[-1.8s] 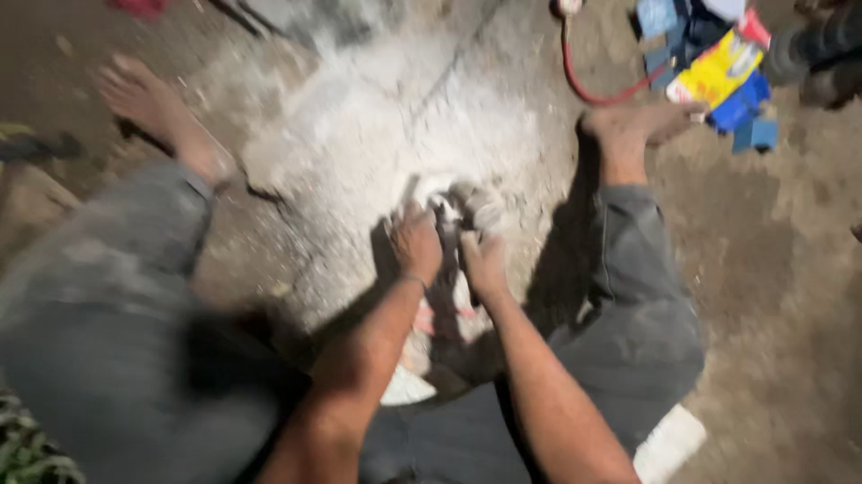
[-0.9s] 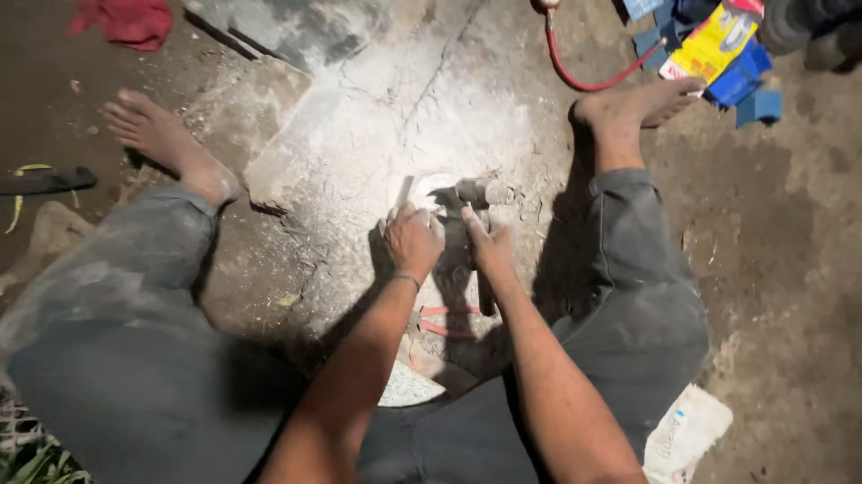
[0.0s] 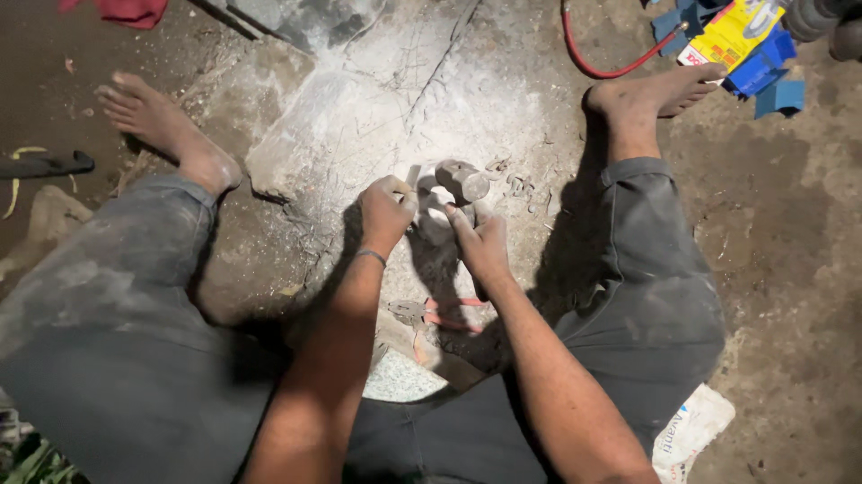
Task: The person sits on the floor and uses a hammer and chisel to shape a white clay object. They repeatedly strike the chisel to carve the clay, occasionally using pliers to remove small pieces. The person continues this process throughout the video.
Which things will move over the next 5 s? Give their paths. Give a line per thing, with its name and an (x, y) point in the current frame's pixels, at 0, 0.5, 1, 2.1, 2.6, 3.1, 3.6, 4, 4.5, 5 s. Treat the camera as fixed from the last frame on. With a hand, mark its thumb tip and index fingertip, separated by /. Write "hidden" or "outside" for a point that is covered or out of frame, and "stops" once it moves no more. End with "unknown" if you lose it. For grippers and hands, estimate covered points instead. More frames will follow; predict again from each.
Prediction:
metal hammer: (466, 204) (457, 206) (430, 263) (406, 288) stops
left hand: (410, 194)/(406, 191) (407, 194)/(404, 195) (419, 192)/(423, 192) (363, 153)/(354, 132) (372, 160)/(359, 139) (374, 170)/(363, 153) (377, 172)/(368, 155) (383, 170)/(377, 148) (383, 172)/(376, 150) (376, 199)/(371, 171)
right hand: (452, 212)/(454, 220) (442, 211)/(444, 216) (439, 244)/(447, 237) (467, 225)/(474, 219) (470, 239)/(476, 232) (466, 252)/(471, 255) (475, 245)/(476, 243) (476, 246)/(481, 247) (474, 239)/(480, 240) (480, 246)/(479, 242)

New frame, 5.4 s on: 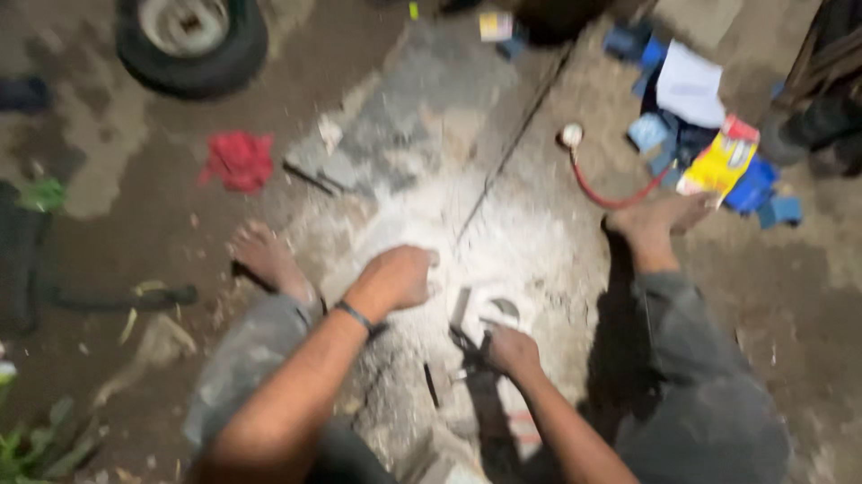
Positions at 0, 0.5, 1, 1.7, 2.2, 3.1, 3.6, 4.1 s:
metal hammer: (454, 376) (454, 376) (454, 376) (455, 373) (458, 363) (493, 311) (497, 305) (473, 351)
small chisel-like metal stem: hidden hidden (486, 290) (467, 257) (461, 259) (458, 288) (455, 293) (450, 287)
left hand: (433, 284)/(431, 267) (443, 284)/(438, 265) (465, 297)/(482, 289) (462, 261)/(468, 258) (454, 267)/(456, 264) (455, 294)/(444, 290) (446, 296)/(444, 292) (443, 289)/(448, 286)
right hand: (487, 340)/(487, 336) (505, 330)/(512, 324) (494, 291)/(496, 294) (464, 378)/(465, 370) (453, 373)/(460, 380) (476, 329)/(476, 327) (478, 315)/(492, 315) (479, 378)/(491, 367)

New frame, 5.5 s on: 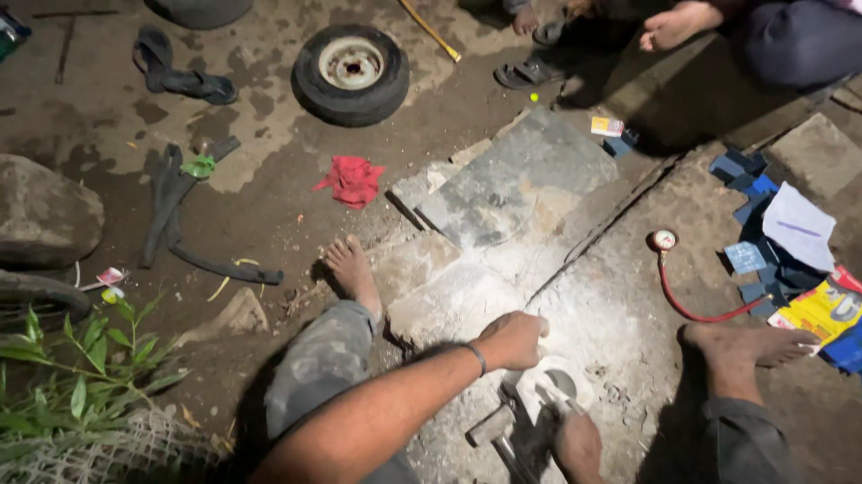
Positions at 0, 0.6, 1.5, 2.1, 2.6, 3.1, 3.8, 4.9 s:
left hand: (542, 353)/(544, 337) (534, 349)/(534, 343) (524, 349)/(529, 344) (490, 204)/(470, 181) (516, 331)/(526, 322) (516, 332)/(523, 324) (514, 331)/(524, 324) (516, 324)/(524, 318)

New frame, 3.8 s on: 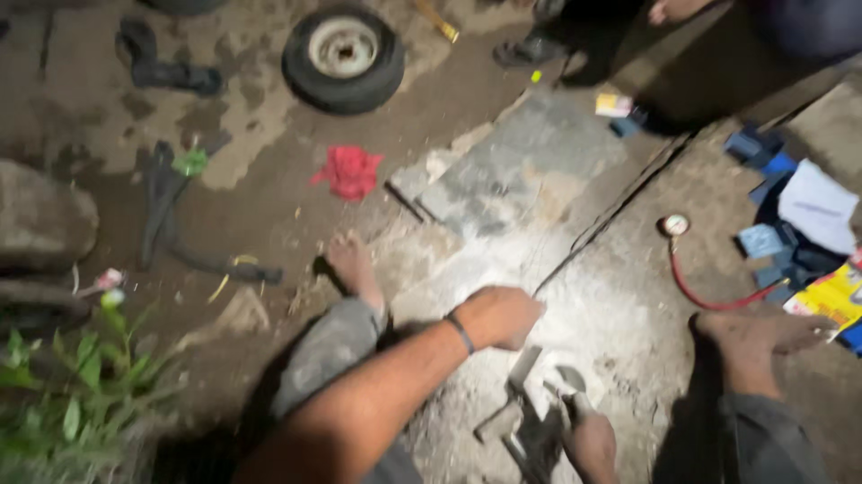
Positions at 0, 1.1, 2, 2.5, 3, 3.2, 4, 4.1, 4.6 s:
small chisel-like metal stem: hidden hidden (588, 355) (584, 338) (566, 299) (564, 296) (554, 285) (549, 282) (537, 277)
left hand: (514, 328)/(524, 320) (516, 320)/(525, 312) (591, 345)/(594, 343) (587, 338)/(591, 335) (570, 300)/(573, 297) (574, 293)/(569, 288) (557, 285)/(561, 278) (552, 282)/(557, 275) (539, 280)/(538, 283)
right hand: (563, 402)/(569, 398) (570, 399)/(573, 385) (585, 388)/(596, 380) (546, 449)/(551, 444) (562, 462)/(572, 463) (570, 458)/(580, 462) (586, 440)/(591, 434) (588, 435)/(593, 431) (589, 427)/(594, 426)

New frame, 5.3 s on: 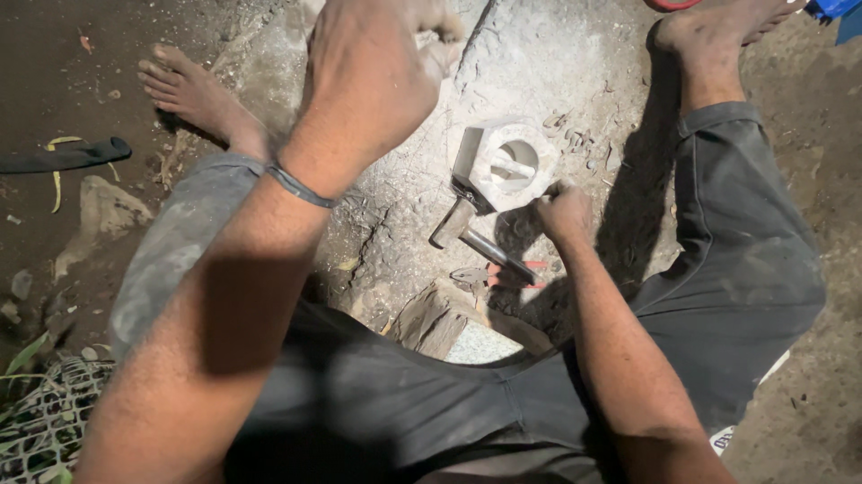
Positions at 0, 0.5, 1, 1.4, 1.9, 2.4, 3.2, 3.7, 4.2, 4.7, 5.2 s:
red-handled pliers: (496, 276) (496, 276) (496, 276) (496, 276) (496, 276) (496, 276) (461, 285) (451, 286) (539, 209) (548, 185) (551, 177)
small chisel-like metal stem: (442, 38) hidden hidden hidden hidden hidden (461, 46) (410, 48) (441, 55) (459, 77) (463, 94)
left hand: (447, 47)/(450, 43) (406, 31)/(397, 19) (397, 35)/(389, 39) (394, 24)/(390, 23) unknown
right hand: (538, 199)/(545, 197) (534, 173)/(545, 174) (401, 210)/(410, 204) (388, 218)/(391, 208) (364, 225)/(365, 215) (515, 257)/(520, 251) (465, 254)/(467, 239) (438, 264)/(441, 263) (496, 221)/(498, 204) (517, 217)/(520, 175) (540, 216)/(540, 169)

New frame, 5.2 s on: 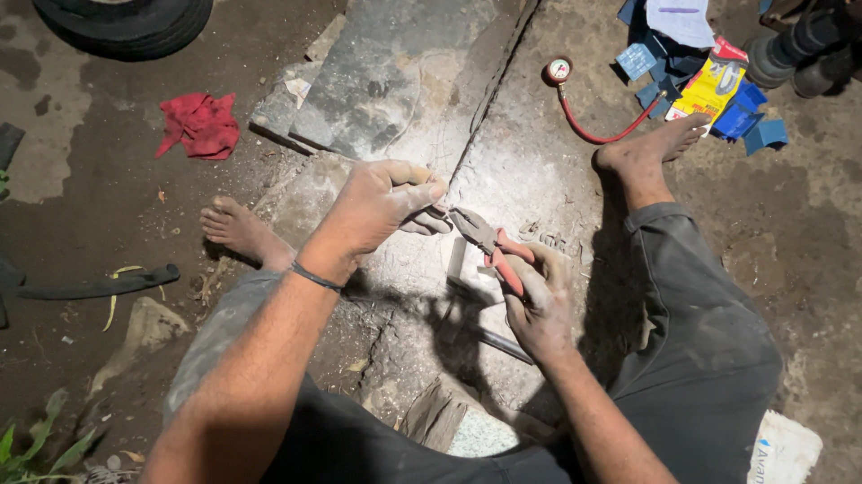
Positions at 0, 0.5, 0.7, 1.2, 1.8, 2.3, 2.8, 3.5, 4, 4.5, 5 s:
red-handled pliers: (496, 250) (498, 251) (493, 249) (481, 261) (460, 303) (470, 324) (464, 294) (436, 444) (459, 312) (411, 311) (441, 357)
small chisel-like metal stem: (440, 208) (439, 209) (438, 209) (433, 217) (414, 185) (424, 183) (408, 154) (403, 160) (399, 166) (398, 172) (350, 147)
left hand: (439, 190)/(442, 192) (441, 193)/(442, 198) (440, 193)/(443, 199) (441, 198)/(442, 200) (418, 175)/(419, 173) (423, 178)/(427, 177) (413, 146)/(411, 157) (370, 118)/(374, 133) (401, 167)/(405, 178) (405, 161)/(404, 173) (354, 143)/(365, 147)
right hand: (515, 294)/(506, 256) (518, 292)/(509, 257) (515, 292)/(507, 259) (498, 296)/(493, 269) (464, 343)/(468, 353) (461, 357)/(468, 380) (450, 320)/(453, 339) (491, 378)/(492, 372) (470, 340)/(460, 329) (438, 319)/(445, 336) (453, 377)/(467, 379)

